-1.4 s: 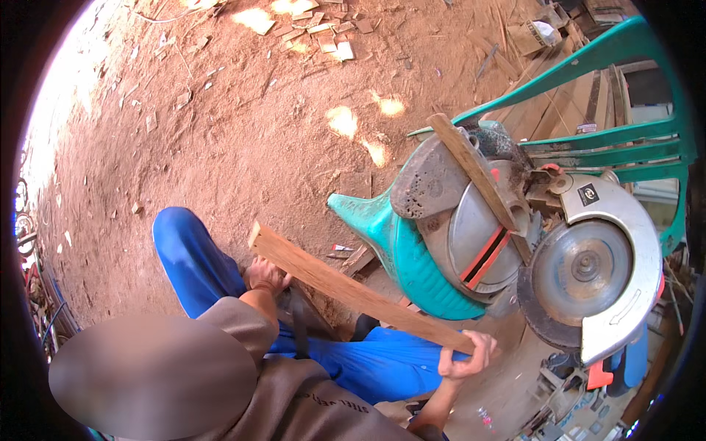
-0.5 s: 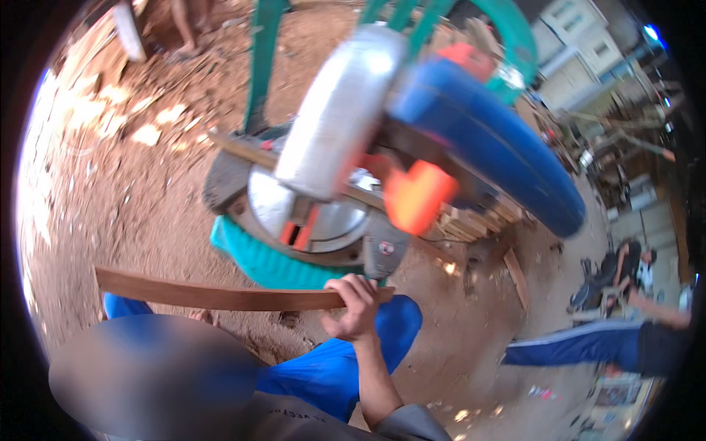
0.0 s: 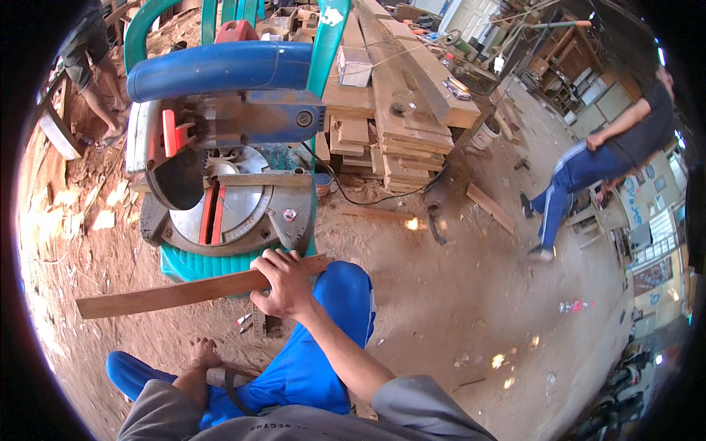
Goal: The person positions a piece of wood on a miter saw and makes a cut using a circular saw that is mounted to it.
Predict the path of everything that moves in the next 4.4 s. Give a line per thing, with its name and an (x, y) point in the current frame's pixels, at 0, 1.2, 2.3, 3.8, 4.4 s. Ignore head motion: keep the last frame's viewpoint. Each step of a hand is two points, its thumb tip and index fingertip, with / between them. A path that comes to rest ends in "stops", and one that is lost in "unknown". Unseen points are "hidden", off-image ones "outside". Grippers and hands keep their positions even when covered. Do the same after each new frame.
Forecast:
long reddish-brown wooden strip: (204, 290) (199, 283) (216, 228) (225, 193) (246, 182)
left hand: (222, 357)/(217, 349) (219, 367)/(216, 359) (151, 238)/(149, 216) (137, 199)/(133, 191) (96, 189)/(96, 177)
right hand: (257, 290)/(259, 269) (234, 287)/(234, 267) (306, 242)/(305, 211) (365, 199)/(372, 185) (369, 197)/(373, 184)

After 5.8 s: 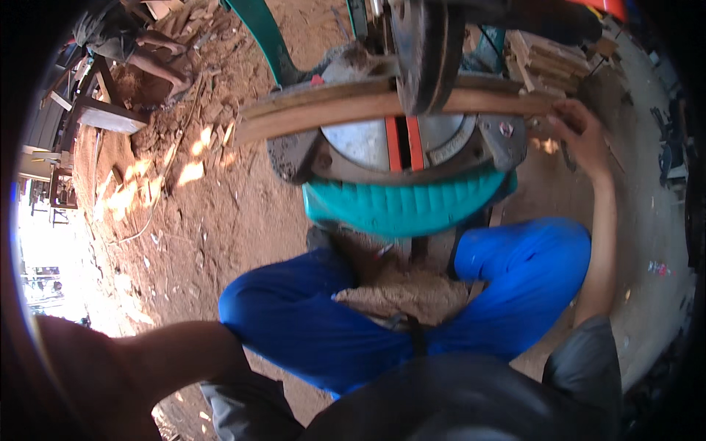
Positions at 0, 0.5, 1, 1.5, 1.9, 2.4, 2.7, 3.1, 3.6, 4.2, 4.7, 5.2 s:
long reddish-brown wooden strip: (392, 105) (403, 106) (411, 103) (414, 104) (406, 103) (416, 102) (412, 102) (411, 104) (428, 103) (414, 103) (393, 106) (395, 105)

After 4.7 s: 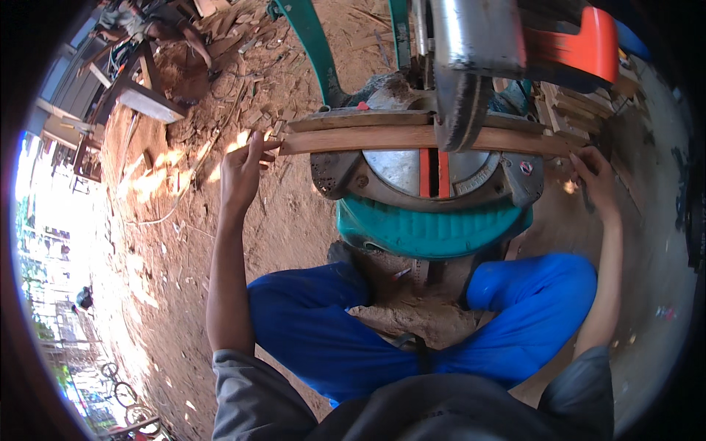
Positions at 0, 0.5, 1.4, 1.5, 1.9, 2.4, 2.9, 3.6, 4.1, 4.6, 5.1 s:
long reddish-brown wooden strip: (428, 137) (430, 136) (424, 139) (425, 138) (426, 136) (421, 139) (375, 151) (297, 151) (261, 145) (231, 152) hidden
left hand: (259, 132)/(273, 143) (279, 143)/(279, 136) (267, 147)/(266, 135) (268, 147)/(267, 135) (272, 145)/(269, 132) (254, 150)/(257, 148) (227, 169)/(228, 165) (192, 175)/(188, 168) (191, 168)/(188, 161) (189, 171)/(185, 165) (183, 168)/(185, 165)
right hand: (573, 158)/(574, 160) (576, 157)/(574, 159) (571, 159)/(572, 160) (571, 159)/(573, 160) (577, 156)/(577, 157) (580, 157)/(575, 136) (519, 165)/(515, 133) (442, 159)/(439, 129) (441, 145)/(441, 127) (436, 130)/(433, 109) (430, 126)/(427, 108)

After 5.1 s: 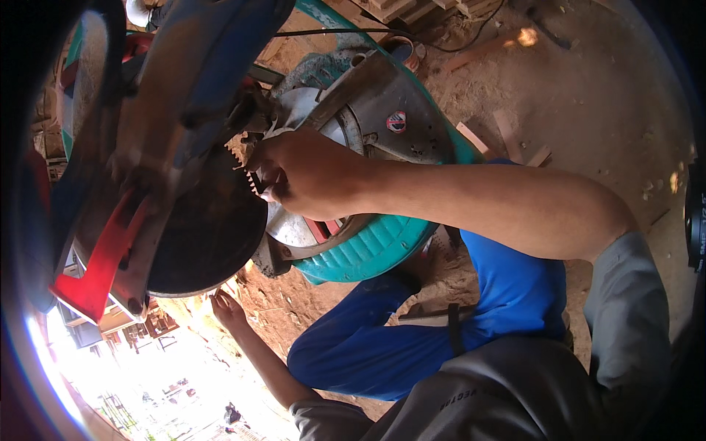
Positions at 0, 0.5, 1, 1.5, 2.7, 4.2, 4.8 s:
long reddish-brown wooden strip: hidden hidden hidden hidden (213, 279) (271, 220) (283, 224)
left hand: (211, 296)/(211, 292) (209, 297)/(205, 290) (203, 296)/(203, 287) (201, 293)/(201, 286) (209, 292)/(208, 287) (220, 271)/(220, 255) (237, 254)/(235, 244)
right hand: (270, 190)/(256, 177) (270, 191)/(259, 173) (279, 193)/(261, 178) (283, 197)/(266, 179) (286, 194)/(264, 177) (420, 84)/(388, 64) (461, 181)/(394, 152)

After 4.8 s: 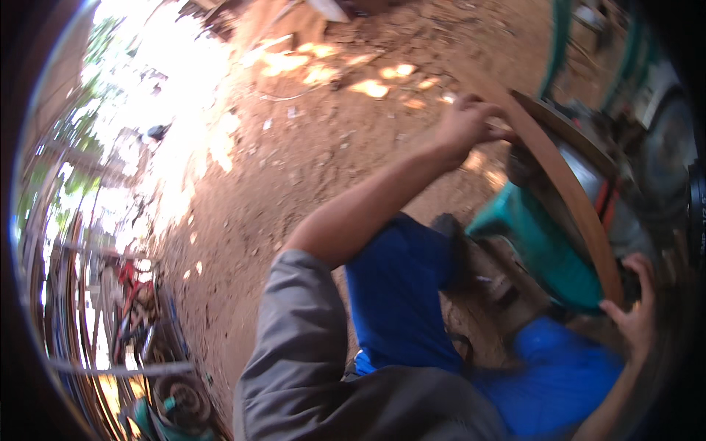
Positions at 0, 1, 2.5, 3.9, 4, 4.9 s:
long reddish-brown wooden strip: (563, 176) (595, 185) (609, 195) (614, 189) (614, 188) (600, 171)
left hand: (507, 117)/(498, 106) (475, 105)/(462, 99) (471, 109)/(465, 89) (478, 107)/(475, 79) (480, 106)/(476, 79) (492, 105)/(487, 82)
right hand: (609, 312)/(628, 266) (657, 278)/(665, 264) (657, 273)/(671, 264) (660, 267)/(671, 257) stops

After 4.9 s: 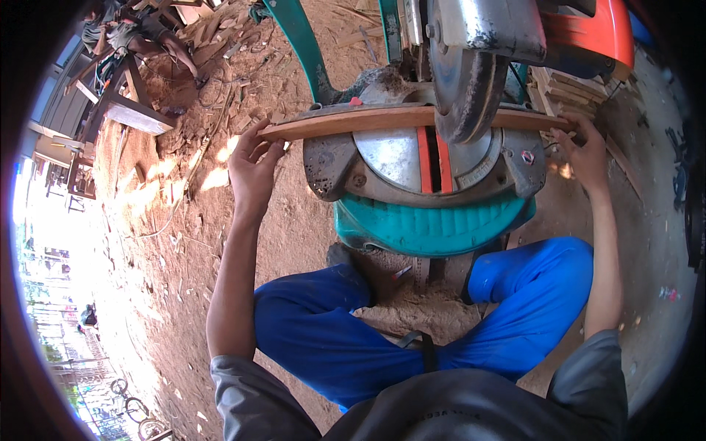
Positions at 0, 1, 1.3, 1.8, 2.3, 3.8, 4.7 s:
long reddish-brown wooden strip: (417, 117) (437, 117) (420, 117) (420, 115) (414, 114) (425, 116) (435, 113)
left hand: (280, 141)/(268, 123) (277, 137)/(274, 121) (276, 137)/(274, 120) (281, 137)/(270, 126) (280, 136)/(266, 127) (274, 141)/(260, 130) (266, 135)/(259, 126)
right hand: (556, 134)/(562, 116) (543, 131)/(545, 115) (543, 129)/(546, 116) (545, 125)/(545, 113) (542, 122)/(544, 111) (536, 120)/(540, 111) (533, 126)/(534, 112)

